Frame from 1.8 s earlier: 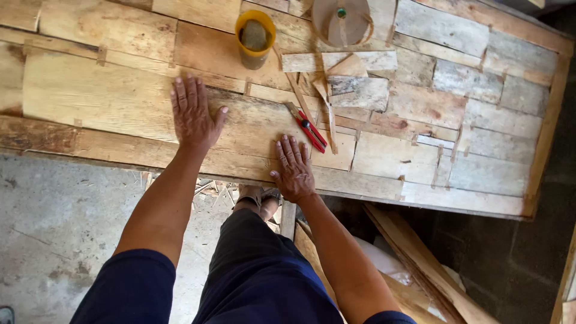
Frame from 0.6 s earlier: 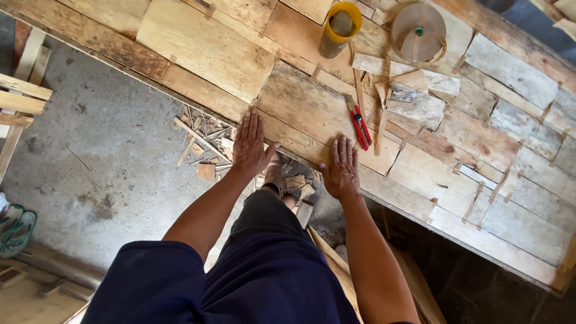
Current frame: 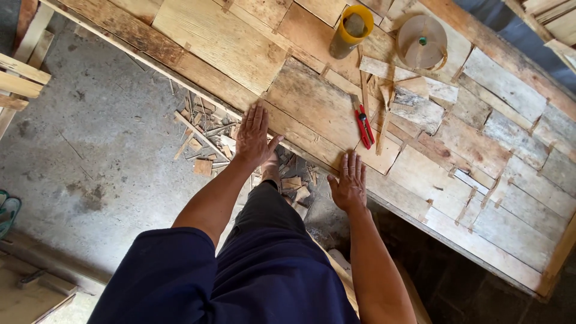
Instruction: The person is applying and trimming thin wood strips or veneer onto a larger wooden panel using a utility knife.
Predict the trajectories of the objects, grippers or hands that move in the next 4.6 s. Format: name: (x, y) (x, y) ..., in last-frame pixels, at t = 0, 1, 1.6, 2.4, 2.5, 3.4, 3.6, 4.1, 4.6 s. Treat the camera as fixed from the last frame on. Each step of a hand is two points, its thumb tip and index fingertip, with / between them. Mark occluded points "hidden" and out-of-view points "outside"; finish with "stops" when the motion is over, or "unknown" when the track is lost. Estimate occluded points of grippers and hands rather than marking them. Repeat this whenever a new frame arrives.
left hand: (283, 135)/(263, 107) (277, 125)/(267, 92) (273, 123)/(269, 87) (279, 130)/(278, 97) (279, 130)/(278, 97) (266, 112)/(274, 102) (282, 116)/(291, 109) (306, 124)/(307, 122) (310, 144)/(307, 132)
right hand: (330, 174)/(346, 153) (323, 173)/(350, 153) (315, 164)/(346, 153) (322, 146)/(340, 137) (314, 141)/(333, 130) (294, 143)/(292, 141) (266, 152)/(265, 149) (304, 148)/(307, 149) (338, 153)/(340, 156)

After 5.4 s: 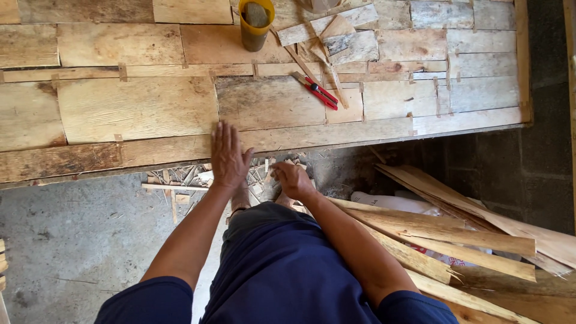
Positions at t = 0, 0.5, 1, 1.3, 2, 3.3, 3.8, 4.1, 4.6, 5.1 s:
left hand: (253, 146)/(232, 123) (245, 149)/(222, 124) (245, 146)/(219, 122) (245, 153)/(216, 127) (242, 145)/(214, 121) (254, 152)/(222, 129) (258, 159)/(225, 136) (243, 151)/(212, 130) (238, 149)/(209, 129) (234, 150)/(208, 125)
right hand: (277, 171)/(272, 168) (270, 169)/(275, 166) (257, 175)/(257, 164) (253, 168)/(256, 163) (275, 173)/(276, 137) (288, 170)/(279, 141) stops

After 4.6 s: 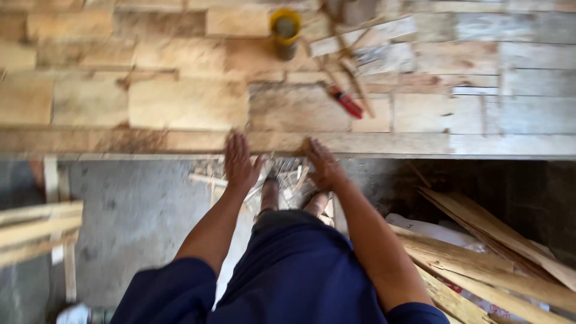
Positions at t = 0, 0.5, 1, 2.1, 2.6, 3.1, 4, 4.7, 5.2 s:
left hand: (264, 156)/(243, 135) (260, 155)/(242, 130) (244, 147)/(219, 127) (207, 126)/(178, 109) (205, 101)/(186, 80) (207, 97)/(184, 76) (261, 127)/(251, 99) (288, 141)/(273, 115) (311, 141)/(286, 117)
right hand: (307, 178)/(302, 149) (305, 179)/(302, 151) (305, 177)/(302, 149) (310, 177)/(307, 151) (309, 178)/(309, 150) (309, 181)/(311, 153) (310, 180)/(313, 152) (320, 173)/(318, 152) (354, 128)/(365, 108)

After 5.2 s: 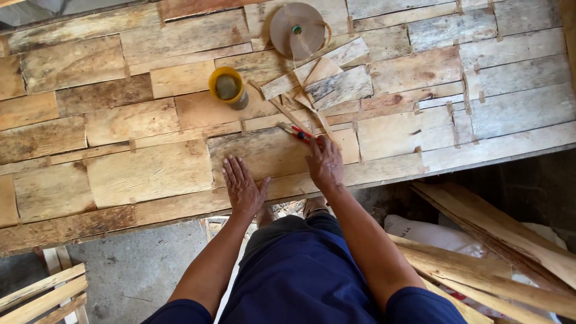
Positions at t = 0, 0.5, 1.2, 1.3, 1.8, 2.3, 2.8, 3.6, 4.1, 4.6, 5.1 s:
red utility knife: (301, 135) (304, 152) (362, 184) (361, 189) (394, 189) (466, 140) (463, 137) (467, 132) (429, 135) (381, 129) (380, 129)
gray stained veneer piece: (339, 87) (339, 87) (339, 87) (339, 87) (339, 87) (339, 87) (339, 87) (339, 87) (339, 87) (339, 87) (341, 101)
small dark wood sliver: (416, 132) (416, 132) (416, 132) (416, 132) (416, 132) (416, 132) (427, 118) (400, 122) hidden hidden hidden
left hand: (269, 176)/(238, 157) (281, 175)/(251, 154) (271, 180)/(239, 160) (269, 182)/(238, 161) (309, 191)/(295, 159) (402, 174)/(403, 142) (413, 130)/(415, 128) (390, 133)/(390, 130) (304, 152)/(298, 154) (327, 138)/(326, 143) (315, 119)/(314, 115)
right hand: (308, 157)/(314, 135) (318, 153)/(320, 148) (352, 185)/(357, 177) (352, 189)/(355, 183) (383, 188)/(383, 185) (456, 135)/(452, 138) (453, 133)/(452, 136) (453, 135)/(453, 138) (421, 138)/(425, 140) (374, 139)/(384, 139) (373, 140)/(383, 139)

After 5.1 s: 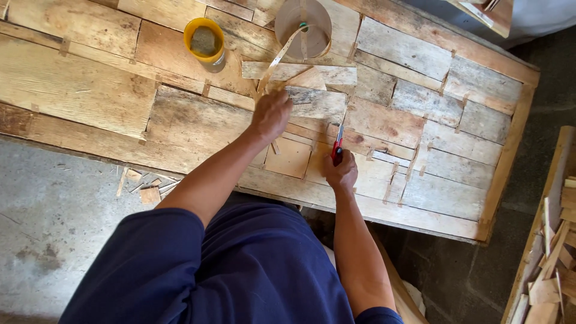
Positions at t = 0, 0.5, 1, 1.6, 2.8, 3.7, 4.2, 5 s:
gray stained veneer piece: (315, 103) (324, 99) (309, 92) (318, 127) (357, 127) (367, 129) (366, 117) (373, 99)
tan veneer offcut: (306, 78) (306, 78) (306, 78) (309, 89) (329, 126) (340, 130) (349, 114) (331, 147)
long pale veneer strip: (300, 72) (300, 72) (300, 72) (300, 72) (300, 72) (355, 82) (379, 79) hidden
left hand: (283, 108)/(284, 104) (294, 104)/(299, 90) (294, 112)/(296, 111) (282, 135)/(284, 141) (304, 102)/(305, 93) (317, 82)/(320, 86) (338, 126)/(331, 128) (345, 117)/(345, 117)
right hand: (327, 154)/(337, 158) (327, 155)/(336, 158) (322, 155)/(337, 154) (318, 138)/(316, 137) (353, 134)/(360, 130) (367, 134)/(364, 123) (360, 125)/(374, 112) (371, 116)/(401, 93)

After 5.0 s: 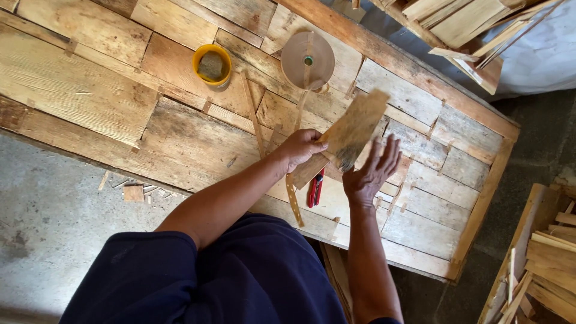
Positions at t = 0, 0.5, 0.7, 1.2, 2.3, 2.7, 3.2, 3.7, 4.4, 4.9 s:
gray stained veneer piece: (356, 129) (354, 159) (366, 148) (351, 139) outside outside outside hidden hidden hidden
tan veneer offcut: (311, 168) (325, 165) hidden hidden hidden hidden hidden hidden hidden hidden
thin narrow wood strip: (255, 121) (255, 121) (255, 121) (255, 121) (255, 121) (255, 121) (255, 121) (255, 121) (264, 134) (360, 116)
left hand: (327, 145)/(327, 144) (288, 136)/(290, 138) (260, 131)/(259, 130) (224, 128)/(195, 112) (226, 122)/(197, 105) (226, 119)/(197, 105) (228, 120)/(199, 104) (230, 129)/(201, 112) (228, 131)/(201, 118) (264, 153)/(258, 149)
right hand: (351, 150)/(380, 135) (361, 150)/(360, 153) (376, 154)/(381, 152) (361, 149)/(365, 144) outside outside outside (346, 10)/outside (268, 137)/(269, 134) (334, 130)/(335, 129)

